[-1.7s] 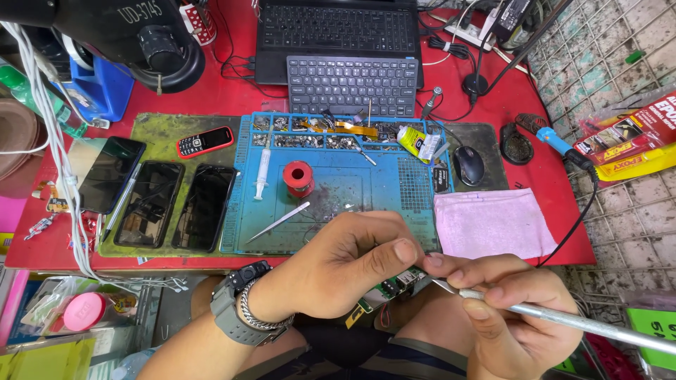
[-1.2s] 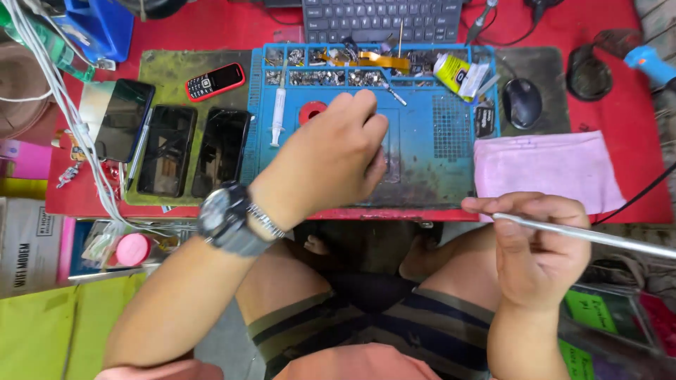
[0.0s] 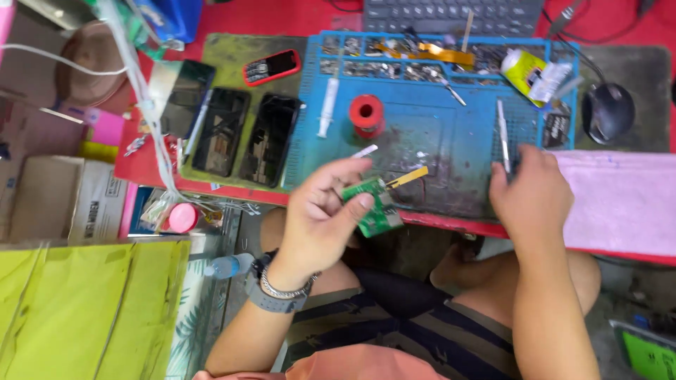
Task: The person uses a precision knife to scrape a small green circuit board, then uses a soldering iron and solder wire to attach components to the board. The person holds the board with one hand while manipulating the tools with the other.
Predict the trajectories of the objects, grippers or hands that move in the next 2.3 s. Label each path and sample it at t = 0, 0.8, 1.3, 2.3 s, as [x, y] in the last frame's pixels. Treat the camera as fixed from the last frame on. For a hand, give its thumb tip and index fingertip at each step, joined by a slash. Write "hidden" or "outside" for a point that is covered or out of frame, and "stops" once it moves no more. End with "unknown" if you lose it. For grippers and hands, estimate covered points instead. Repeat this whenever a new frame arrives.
small green circuit board with attached lead: [372, 207] [463, 296] [488, 306] [503, 319]
left hand: [369, 195]/[368, 164] [415, 341]/[428, 253] [440, 343]/[453, 259] [457, 364]/[456, 266]
right hand: [497, 167]/[521, 151] [489, 288]/[486, 258] [513, 302]/[515, 273] [550, 295]/[515, 279]

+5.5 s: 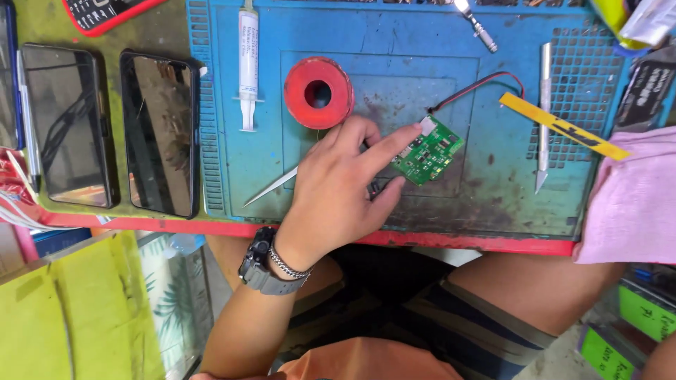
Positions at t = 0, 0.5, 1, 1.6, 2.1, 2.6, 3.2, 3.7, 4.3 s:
small green circuit board with attached lead: [428, 151] [432, 147] [439, 155] [440, 153] [441, 157] stops
blue-handled soldering iron: hidden hidden [517, 267] [501, 262] [499, 262] stops
left hand: [396, 178]/[419, 126] [420, 179]/[407, 140] [403, 173]/[413, 145] [412, 169]/[413, 150] [408, 173]/[414, 151] stops

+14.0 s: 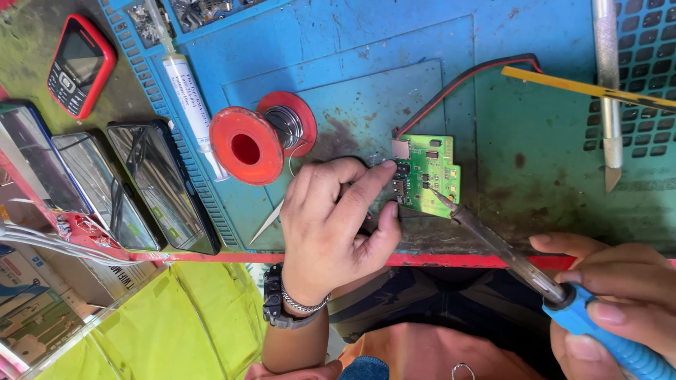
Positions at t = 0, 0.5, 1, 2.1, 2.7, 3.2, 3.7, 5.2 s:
strand of solder wire: [293, 169] [293, 169] [293, 169] [384, 226] [386, 227] [379, 213] [372, 195] [376, 192]
left hand: [389, 200]/[390, 167] [394, 198]/[392, 167] [363, 264]/[369, 247] [348, 234]/[361, 233] [347, 235]/[363, 233] [345, 229]/[356, 222] [350, 226]/[352, 216] [358, 225]/[357, 217]
right hand: [589, 341]/[607, 317] [587, 340]/[604, 319] [604, 340]/[613, 316] [611, 343]/[603, 312] [608, 349]/[604, 329] [605, 348]/[605, 320] unknown

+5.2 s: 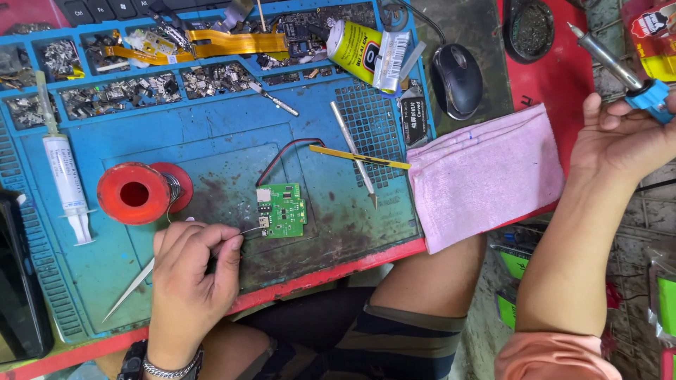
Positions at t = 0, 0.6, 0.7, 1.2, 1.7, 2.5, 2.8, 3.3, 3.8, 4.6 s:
blue-handled soldering iron: [646, 96] [620, 113] [613, 117] [383, 247] [370, 260] [368, 261] [367, 260] [365, 261] [358, 266] [346, 280]
strand of solder wire: [247, 231] [241, 236] [242, 235] [243, 232] [251, 226] [253, 227] [254, 226] [252, 225] [254, 221] [255, 220]
left hand: [236, 241]/[234, 238] [231, 243]/[232, 238] [230, 241]/[233, 240] [235, 236]/[233, 235] [242, 226]/[239, 231] [245, 226]/[243, 231] [244, 226]/[243, 230] [243, 225]/[241, 230] [244, 223]/[244, 230] [247, 222]/[245, 229]
right hand: outside/[630, 106] [651, 126]/[604, 127] [629, 130]/[600, 141] [390, 261]/[391, 232] [375, 273]/[379, 249] [372, 274]/[376, 249] [372, 272]/[375, 249] [369, 273]/[372, 252] [360, 278]/[362, 259] [339, 289]/[349, 281]

